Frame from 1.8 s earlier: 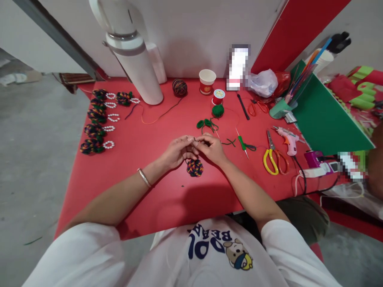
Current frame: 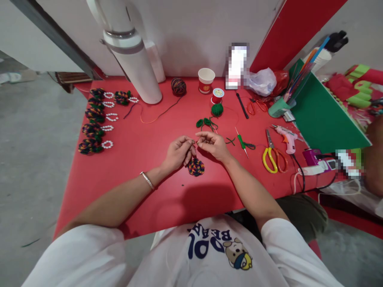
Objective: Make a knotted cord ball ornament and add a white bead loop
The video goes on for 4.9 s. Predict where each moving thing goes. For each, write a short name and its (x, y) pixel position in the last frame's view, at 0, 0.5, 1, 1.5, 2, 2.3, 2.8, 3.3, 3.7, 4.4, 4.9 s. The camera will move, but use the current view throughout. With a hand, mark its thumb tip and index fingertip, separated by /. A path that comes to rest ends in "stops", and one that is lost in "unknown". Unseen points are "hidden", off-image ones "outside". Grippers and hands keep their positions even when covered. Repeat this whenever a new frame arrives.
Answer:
left hand: (195, 139)/(193, 144) (197, 141)/(195, 146) (198, 142)/(195, 145) (199, 145)/(197, 148) (198, 146)/(197, 149) (198, 146)/(198, 149) (199, 146)/(199, 150) (198, 142)/(199, 147) stops
right hand: (198, 144)/(195, 135) (195, 140)/(197, 137) (199, 136)/(197, 133) (197, 139)/(198, 137) (199, 139)/(198, 135) (200, 139)/(198, 135) (199, 137)/(196, 132) (199, 139)/(197, 126) (198, 139)/(197, 128) (198, 139)/(196, 131) (201, 136)/(196, 132)

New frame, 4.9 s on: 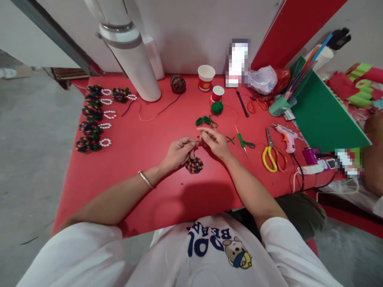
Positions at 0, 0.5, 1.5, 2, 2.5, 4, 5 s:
multicolored knotted cord ball: (194, 165) (194, 165) (186, 156) (188, 157) (192, 163) (192, 163) (189, 152)
green yarn leaf: (199, 121) (199, 121) (199, 121) (199, 121) (199, 121) (196, 128) (204, 128)
green yarn leaf: (207, 120) (207, 120) (207, 120) (207, 120) (208, 121) (198, 121) (198, 121)
left hand: (198, 141)/(197, 146) (198, 141)/(196, 145) (183, 132)/(184, 133) (187, 138)/(189, 141) (192, 127)/(194, 124) (197, 131)/(198, 129) (193, 159)/(191, 157)
right hand: (201, 134)/(196, 131) (196, 140)/(198, 144) (217, 123)/(214, 126) (215, 126)/(213, 125) (208, 126)/(209, 126) (206, 134)/(203, 121) (206, 132)/(204, 131)

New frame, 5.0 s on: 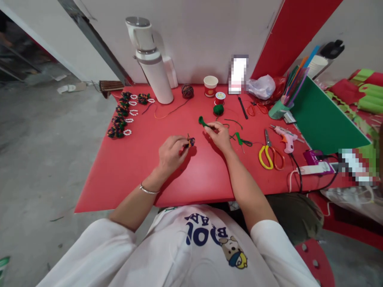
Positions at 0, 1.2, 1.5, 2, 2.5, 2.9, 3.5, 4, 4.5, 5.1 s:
multicolored knotted cord ball: (189, 143) (196, 157) stops
red and white paper cup: (210, 85) (210, 85) (210, 85) (210, 85) (208, 85) (190, 109) (189, 121) stops
red thread spool: (220, 99) (220, 99) (220, 99) (220, 99) (220, 99) (220, 99) (220, 99) (218, 99) (216, 100) (227, 107)
green yarn leaf: (203, 124) (203, 138) (204, 135) stops
left hand: (191, 148)/(190, 147) (189, 149)/(192, 151) (192, 148)/(193, 148) (195, 116)/(194, 116) (194, 107)/(194, 108) (175, 103)/(186, 104) (182, 112)/(187, 112) (180, 110)/(190, 113) (164, 108)/(174, 107) (196, 121)/(197, 127)
right hand: (205, 127)/(204, 127) (204, 135)/(201, 133) (211, 128)/(208, 121) (218, 124)/(216, 122) (205, 90)/(212, 69) (187, 111)/(183, 84) (202, 121)/(192, 106) unknown

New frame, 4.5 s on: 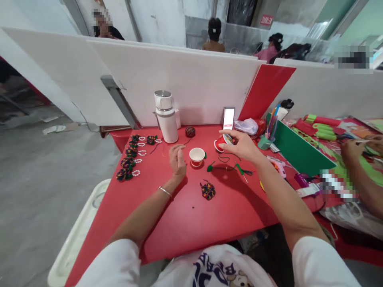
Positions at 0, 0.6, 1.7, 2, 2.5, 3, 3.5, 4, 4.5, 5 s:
red thread spool: (224, 143) (232, 147) (211, 143) stops
green yarn ball: (219, 147) (219, 147) (223, 154) (229, 149) (238, 141) stops
left hand: (181, 150)/(186, 148) (216, 162)/(213, 165) (203, 181)/(202, 184) (206, 179)/(205, 183) (201, 178)/(200, 183) (212, 177)/(212, 179) (207, 177)/(208, 180) (214, 181)/(216, 182) (213, 178)/(213, 181) (204, 165)/(190, 149)
right hand: (220, 145)/(219, 133) (228, 154)/(226, 141) (221, 154)/(218, 145) (222, 147)/(219, 140) (223, 164)/(221, 167) (213, 181)/(207, 177) (225, 168)/(217, 160) (210, 183)/(205, 180) (212, 178)/(211, 180) (218, 168)/(216, 171)

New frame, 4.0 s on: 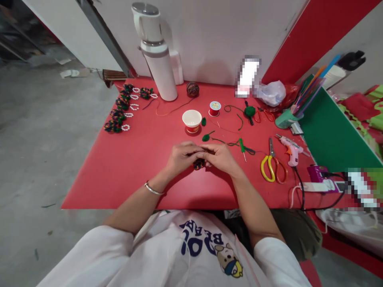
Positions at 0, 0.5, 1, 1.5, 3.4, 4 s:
red and white paper cup: (192, 121) (192, 121) (191, 121) (199, 131) hidden (191, 126)
left hand: (203, 152)/(205, 153) (202, 149)/(202, 151) (199, 132)/(185, 110) (209, 140)/(196, 120) unknown
right hand: (196, 154)/(193, 149) (202, 149)/(201, 150) (212, 138)/(210, 141) (220, 131)/(219, 138) (196, 128)/(195, 127) (204, 134)/(203, 136)

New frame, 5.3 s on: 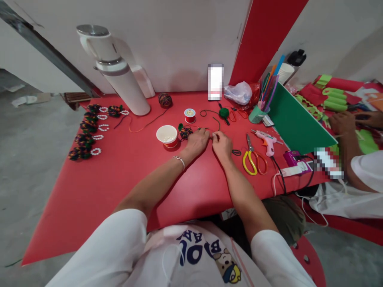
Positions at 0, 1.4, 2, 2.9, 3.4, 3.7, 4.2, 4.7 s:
left hand: (207, 136)/(207, 136) (218, 157)/(212, 152) (217, 156)/(211, 153) (195, 152)/(197, 143) (193, 143)/(194, 148) (194, 146)/(194, 143) stops
right hand: (213, 133)/(212, 134) (212, 133)/(210, 134) (214, 130)/(212, 131) (209, 136)/(208, 139) (203, 151)/(203, 153) (201, 151)/(202, 154) stops

